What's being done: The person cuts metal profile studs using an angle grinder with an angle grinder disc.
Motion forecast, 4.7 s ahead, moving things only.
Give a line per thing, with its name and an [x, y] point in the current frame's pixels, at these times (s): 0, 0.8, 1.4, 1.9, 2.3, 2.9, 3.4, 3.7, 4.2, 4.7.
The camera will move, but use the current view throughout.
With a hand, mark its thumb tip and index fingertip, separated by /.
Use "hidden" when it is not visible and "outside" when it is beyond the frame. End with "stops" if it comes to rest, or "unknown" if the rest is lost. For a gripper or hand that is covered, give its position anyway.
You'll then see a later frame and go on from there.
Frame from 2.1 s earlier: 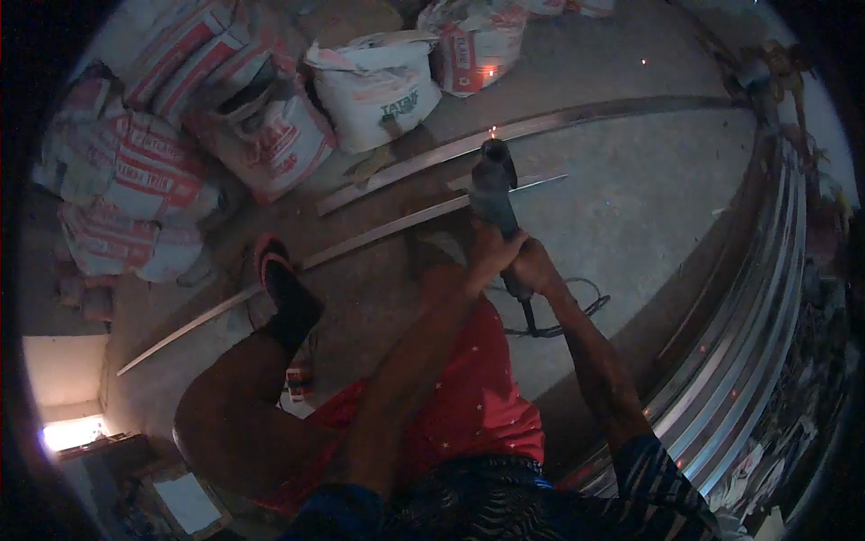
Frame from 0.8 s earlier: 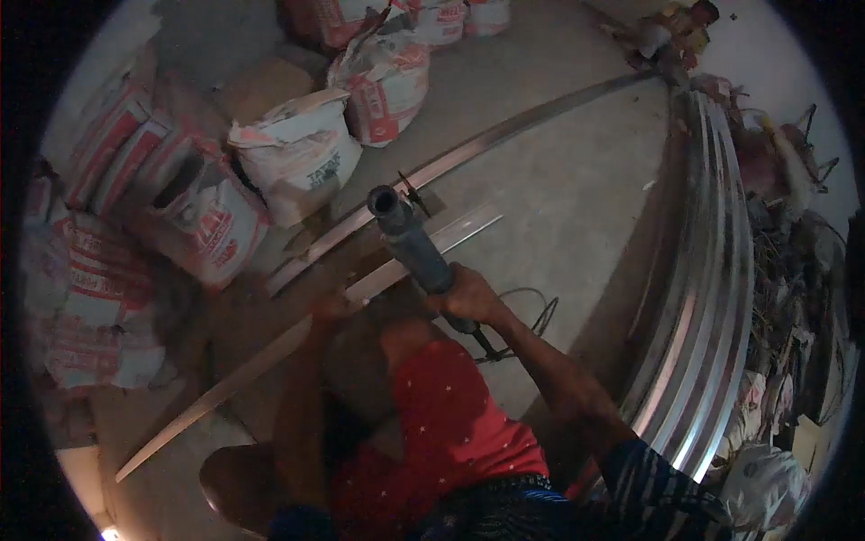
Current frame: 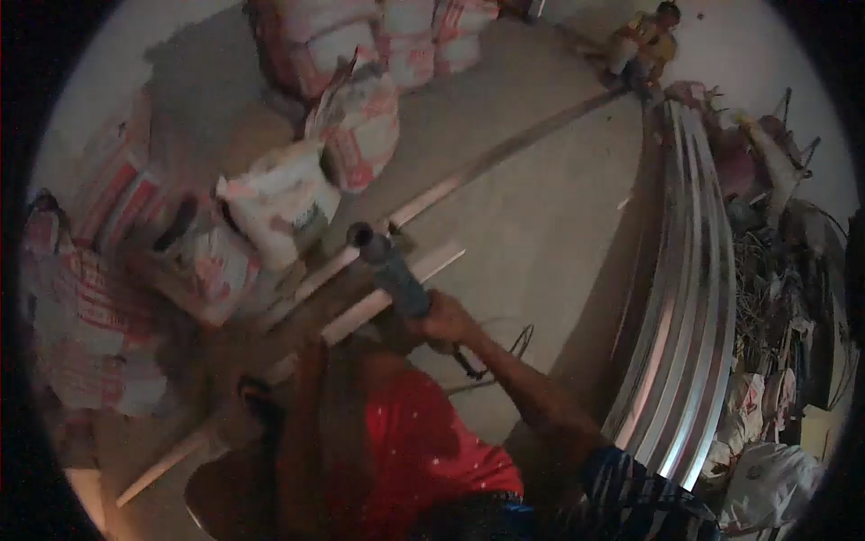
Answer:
corded angle grinder: [397, 279] [380, 289] [394, 284] stops
left hand: [323, 356]/[313, 342] [409, 312]/[405, 302] [422, 300]/[406, 297] [421, 301]/[406, 293] [421, 297]/[405, 293] [422, 301]/[405, 297] [424, 299]/[399, 294] [423, 297]/[408, 296] stops

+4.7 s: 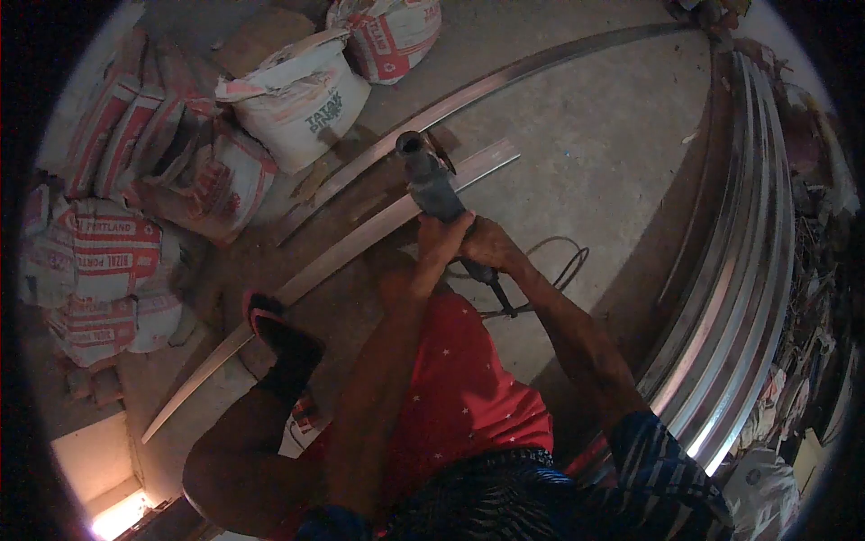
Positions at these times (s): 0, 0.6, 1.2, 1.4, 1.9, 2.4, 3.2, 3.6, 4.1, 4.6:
right hand: [450, 247]/[455, 230] [451, 248]/[456, 234] [450, 253]/[461, 245] [449, 254]/[459, 244] [452, 254]/[460, 241] [456, 252]/[462, 247] [459, 254]/[467, 252] [458, 251]/[462, 241] [462, 257]/[466, 247] [462, 263]/[466, 251]

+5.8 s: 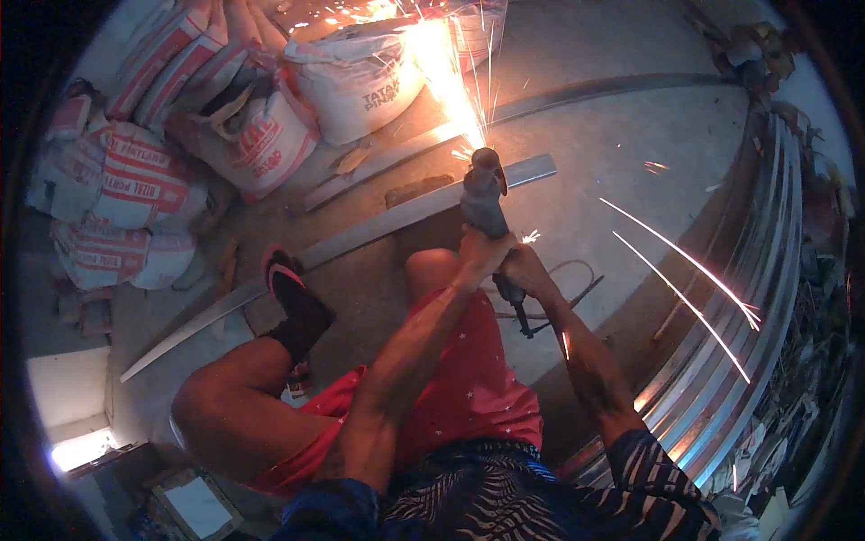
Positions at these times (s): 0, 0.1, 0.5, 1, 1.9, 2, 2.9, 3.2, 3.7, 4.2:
left hand: [511, 238]/[482, 222] [511, 236]/[482, 219] [513, 239]/[483, 224] [515, 239]/[494, 227] [513, 225]/[494, 217] [513, 230]/[497, 220] [510, 226]/[488, 216] [503, 221]/[482, 212] [509, 224]/[493, 213] [513, 225]/[495, 211]
right hand: [488, 265]/[491, 254] [489, 267]/[493, 255] [491, 267]/[493, 259] [491, 266]/[493, 257] [484, 255]/[493, 243] [484, 256]/[494, 244] [476, 252]/[487, 238] [477, 251]/[489, 238] [489, 245]/[490, 244] [484, 255]/[489, 247]

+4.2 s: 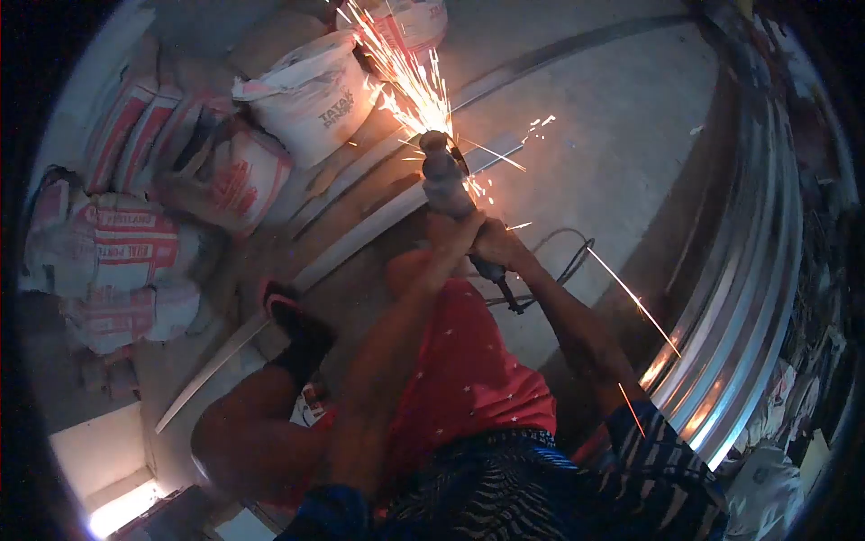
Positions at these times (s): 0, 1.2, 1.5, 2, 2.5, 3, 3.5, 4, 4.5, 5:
left hand: [481, 212]/[463, 202] [485, 223]/[470, 212] [483, 224]/[470, 219] [486, 225]/[457, 216] [487, 227]/[465, 210] [486, 225]/[464, 212] [483, 213]/[460, 202] [480, 208]/[449, 196] [477, 205]/[450, 196] [475, 206]/[453, 202]

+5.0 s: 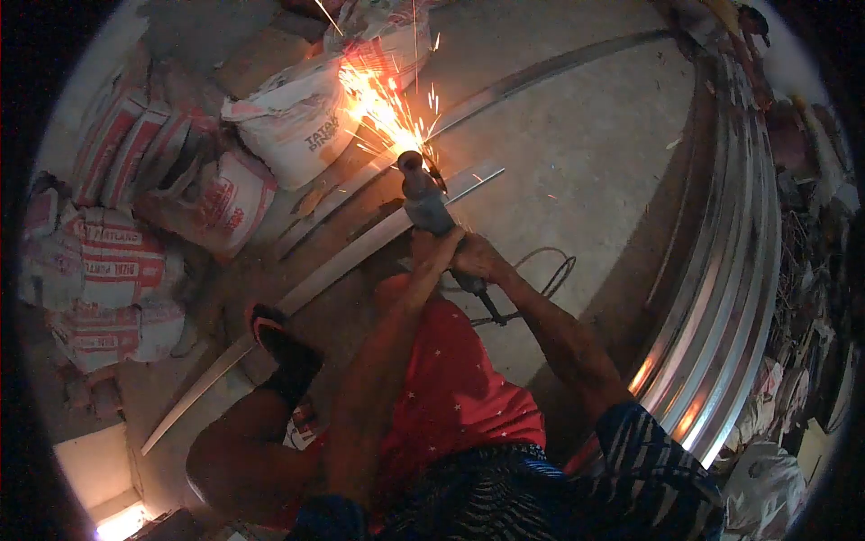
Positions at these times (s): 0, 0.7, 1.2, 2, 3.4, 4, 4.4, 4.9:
corded angle grinder: [428, 208] [429, 210] [429, 210] [433, 214] [434, 222] stops
left hand: [459, 229]/[438, 225] [459, 230]/[440, 231] [462, 229]/[440, 223] [465, 231]/[445, 219] [467, 240]/[451, 227] [468, 239]/[453, 233] [468, 241]/[454, 233] [474, 246]/[456, 236]
right hand: [444, 260]/[448, 251] [438, 266]/[450, 256] [441, 268]/[451, 253] [448, 267]/[454, 255] [452, 273]/[455, 262] [450, 271]/[453, 264] [454, 276]/[460, 270] [453, 280]/[461, 271]

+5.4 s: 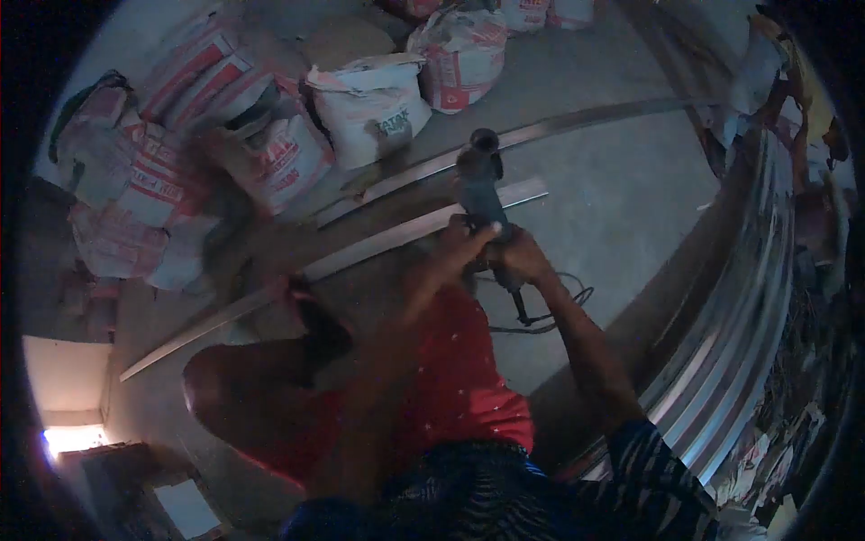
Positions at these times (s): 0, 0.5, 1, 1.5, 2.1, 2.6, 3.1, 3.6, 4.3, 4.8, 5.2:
corded angle grinder: [484, 206] [551, 211] [532, 215] [478, 207] [477, 216] [475, 203] [473, 209] stops
shorter metal profile stud: [338, 261] [337, 259] [337, 256] [355, 250] [359, 249] [364, 241] stops
left hand: [491, 229]/[469, 219] [370, 245]/[367, 236] [371, 254]/[376, 242] [365, 252]/[361, 242] [369, 254]/[362, 244] [492, 233]/[500, 220] [499, 229]/[489, 230] stops
right hand: [483, 252]/[490, 242] [540, 254]/[550, 248] [521, 254]/[530, 248] [480, 251]/[498, 241] [474, 258]/[494, 248] [473, 253]/[487, 241] [479, 252]/[485, 241] [478, 254]/[483, 243] [484, 254]/[485, 245] [480, 260]/[486, 248] [479, 258]/[484, 255]

